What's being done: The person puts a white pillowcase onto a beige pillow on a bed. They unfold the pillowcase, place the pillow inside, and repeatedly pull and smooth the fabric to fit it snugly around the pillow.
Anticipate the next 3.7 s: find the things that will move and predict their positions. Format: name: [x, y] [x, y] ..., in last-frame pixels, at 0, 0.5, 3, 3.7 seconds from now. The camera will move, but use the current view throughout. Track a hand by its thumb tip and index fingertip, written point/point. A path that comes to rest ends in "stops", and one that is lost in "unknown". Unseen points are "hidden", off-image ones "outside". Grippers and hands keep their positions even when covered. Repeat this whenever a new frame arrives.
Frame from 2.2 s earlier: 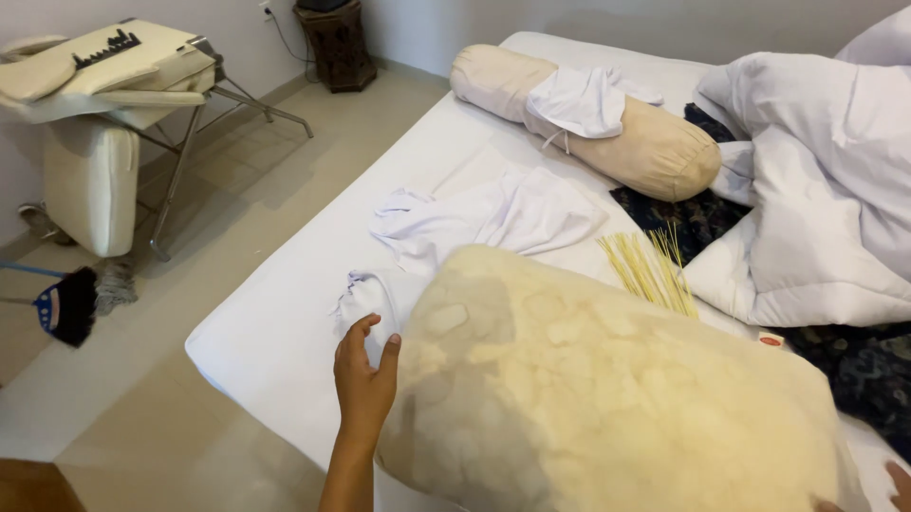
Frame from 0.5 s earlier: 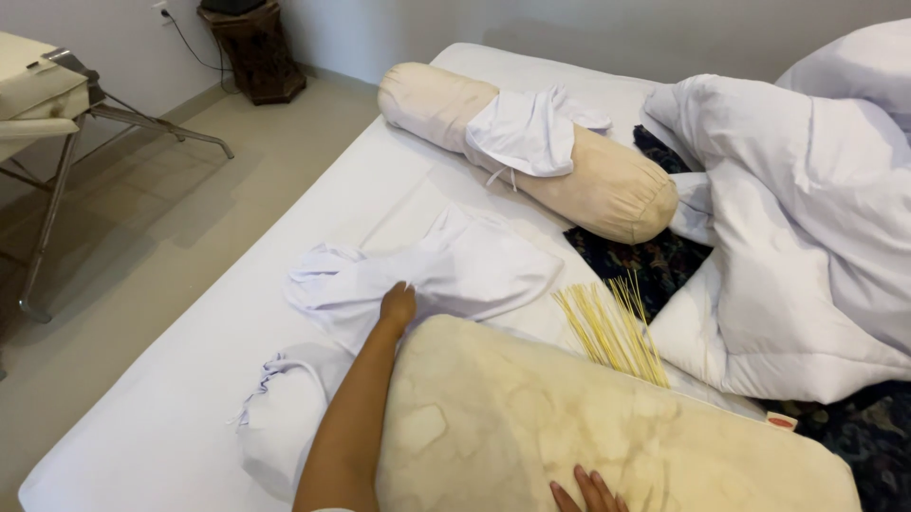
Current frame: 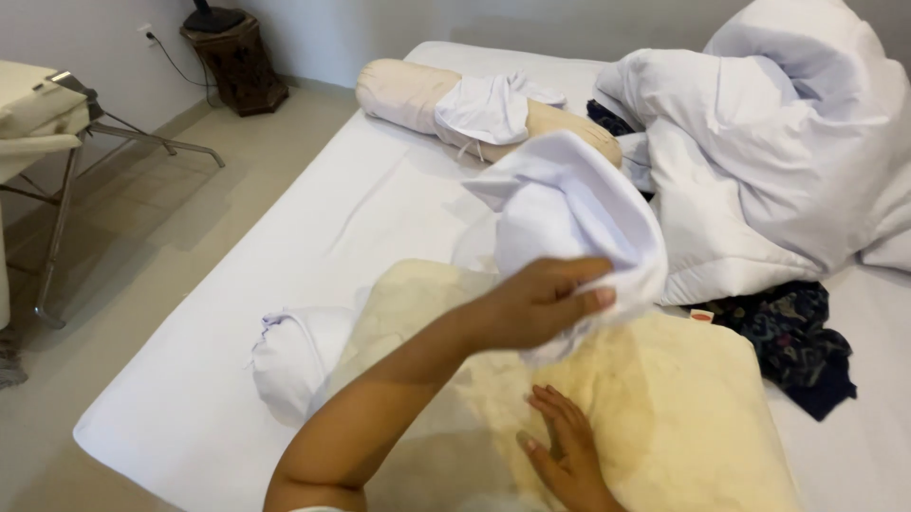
white pillowcase: [576, 235] [694, 494] outside hidden
left hand: [598, 291]/[603, 271] outside outside outside

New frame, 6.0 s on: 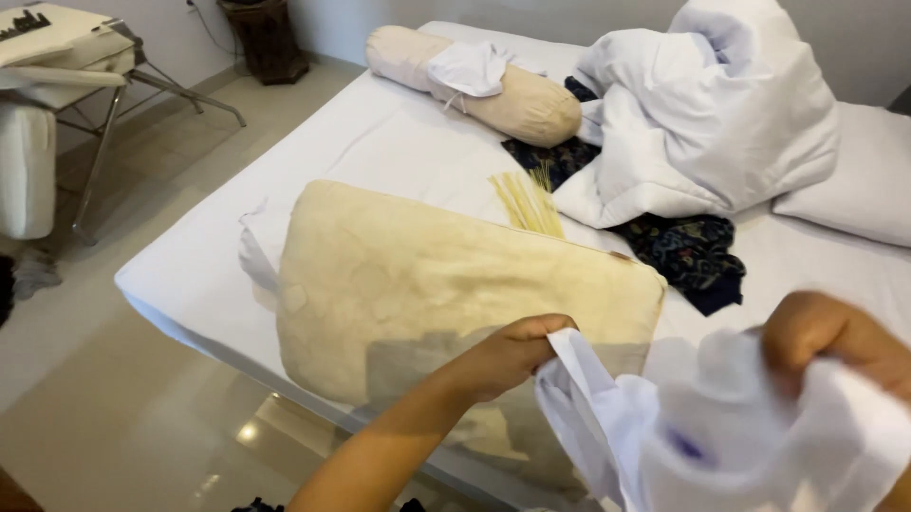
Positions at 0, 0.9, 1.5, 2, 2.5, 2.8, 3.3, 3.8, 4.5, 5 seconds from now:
white pillowcase: [712, 427] [247, 337] [250, 371] [136, 303] [9, 251] outside [54, 157] [118, 106] [214, 81] [259, 66]
left hand: [557, 347]/[583, 342] [73, 294]/[103, 285] [31, 404]/[66, 386] outside outside outside outside [75, 68]/[73, 53] [217, 31]/[219, 25] [309, 12]/[311, 16]

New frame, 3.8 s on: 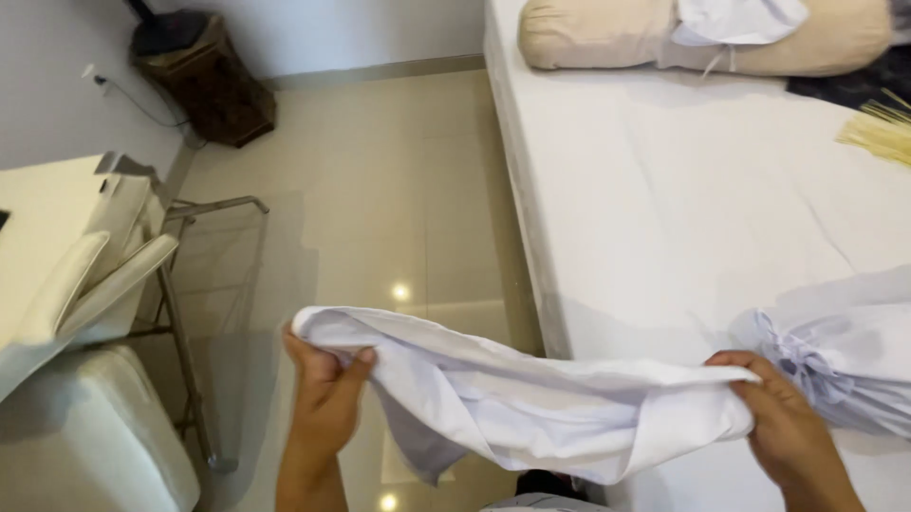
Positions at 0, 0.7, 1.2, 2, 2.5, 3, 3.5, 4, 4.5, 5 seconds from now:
white pillowcase: [527, 398] [645, 116] [770, 25] [875, 70] outside outside outside outside outside outside
left hand: [366, 362]/[335, 328] [509, 124]/[515, 111] [691, 25]/[716, 31] outside [719, 79]/[740, 82] [611, 175]/[620, 178] [595, 172]/[608, 171] [612, 215]/[627, 214] [626, 187]/[631, 188] [605, 234]/[635, 229]
right hand: [734, 387]/[708, 370] [748, 337]/[763, 351] [895, 367]/[870, 369] outside [826, 301]/[822, 299] [661, 338]/[665, 344] [661, 369]/[673, 375] [601, 270]/[618, 267] [630, 274]/[632, 279] [605, 250]/[624, 261]

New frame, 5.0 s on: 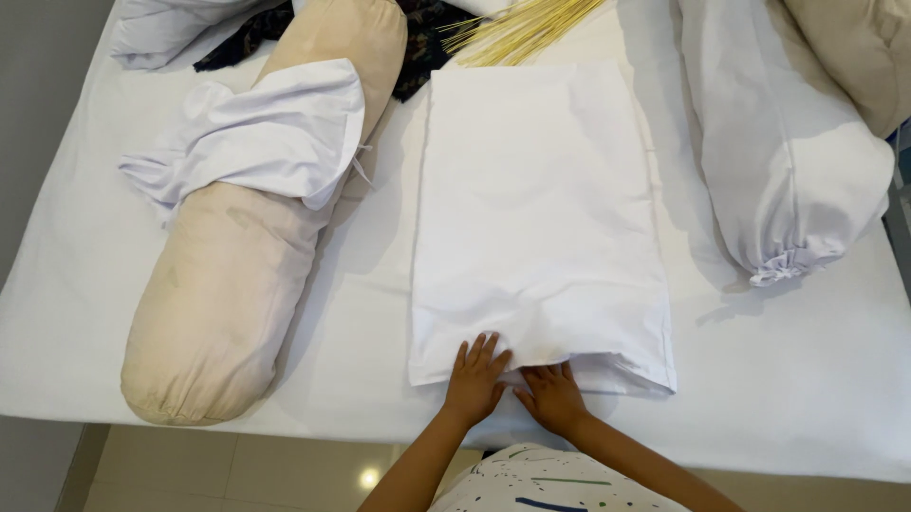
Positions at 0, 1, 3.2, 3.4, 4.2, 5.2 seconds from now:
beige stained pillow: [851, 50] [851, 50] hidden [658, 357] [643, 343] [741, 329]
white pillowcase: [538, 228] [458, 191] stops
left hand: [501, 384]/[504, 349] [471, 329]/[455, 296] [491, 237]/[541, 243] [452, 316]/[491, 318] [518, 359]/[521, 363] [564, 346]/[570, 345]
right hand: [521, 387]/[527, 362] [605, 336]/[618, 305] unknown

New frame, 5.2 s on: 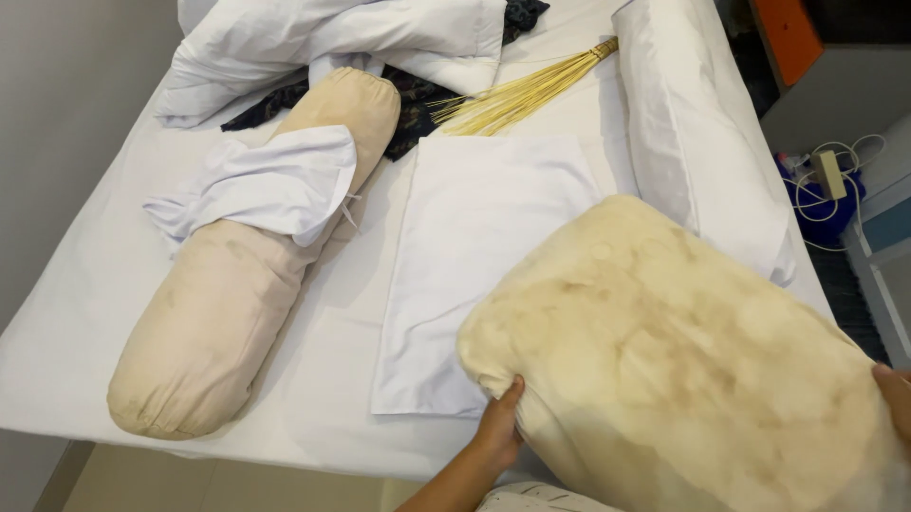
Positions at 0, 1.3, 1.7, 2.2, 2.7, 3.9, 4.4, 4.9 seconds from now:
beige stained pillow: [683, 370] [639, 369] [639, 369] [639, 369] [639, 369] [639, 369] [639, 369] [665, 368]
white pillowcase: [470, 249] [375, 271] [336, 249] [318, 227] [346, 244] [382, 241] [355, 171] [452, 253]
left hand: [518, 380]/[528, 381] [344, 276]/[356, 276] [319, 281]/[334, 279] [282, 273]/[254, 238] [419, 349]/[408, 338] [345, 291]/[352, 280] [318, 282]/[323, 257] [444, 401]/[447, 379]
right hand: [878, 367]/[860, 385] [470, 390]/[477, 359] [462, 388]/[463, 363] [457, 347]/[467, 346] [420, 345]/[426, 333] [495, 302]/[504, 317] [549, 167]/[544, 156] [614, 259]/[623, 241]

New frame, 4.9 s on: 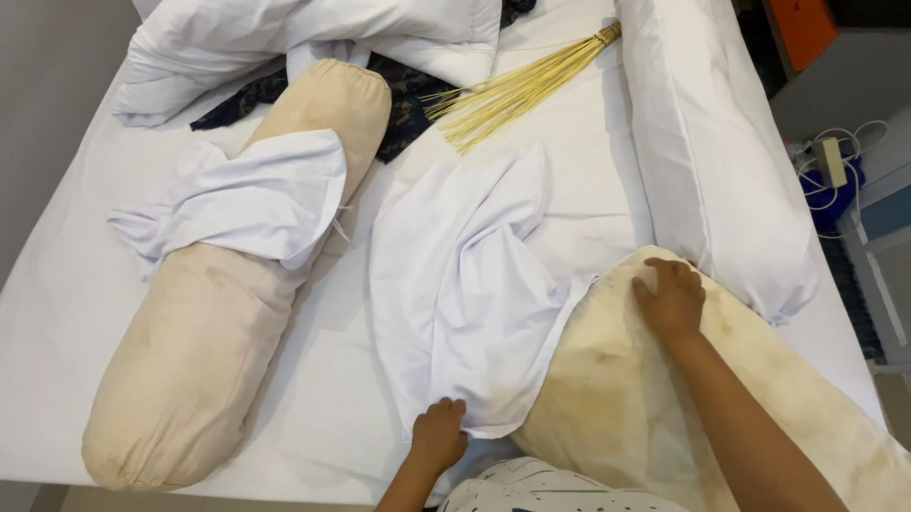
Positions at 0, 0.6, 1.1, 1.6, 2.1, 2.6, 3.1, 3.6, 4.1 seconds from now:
beige stained pillow: [697, 405] [693, 413] [749, 442] [620, 434] [620, 470] [652, 471] [650, 456] [649, 455] [654, 414]
white pillowcase: [470, 292] [460, 282] [461, 288] [424, 260] [429, 241] [432, 248] [431, 262] [460, 269] [461, 262]
left hand: [458, 434]/[459, 409] [524, 312]/[524, 312] [533, 319]/[540, 319] [474, 305]/[482, 291] [471, 279]/[470, 278] [518, 285]/[520, 280] [553, 335]/[557, 331] [488, 355]/[486, 330] [459, 418]/[461, 414]
right hand: [639, 284]/[648, 263] [679, 309]/[696, 319] [878, 364]/[878, 343] [639, 316]/[661, 302] [505, 365]/[543, 345] [504, 362]/[530, 331] [549, 331]/[564, 290] [580, 294]/[596, 269] [496, 441]/[502, 387]

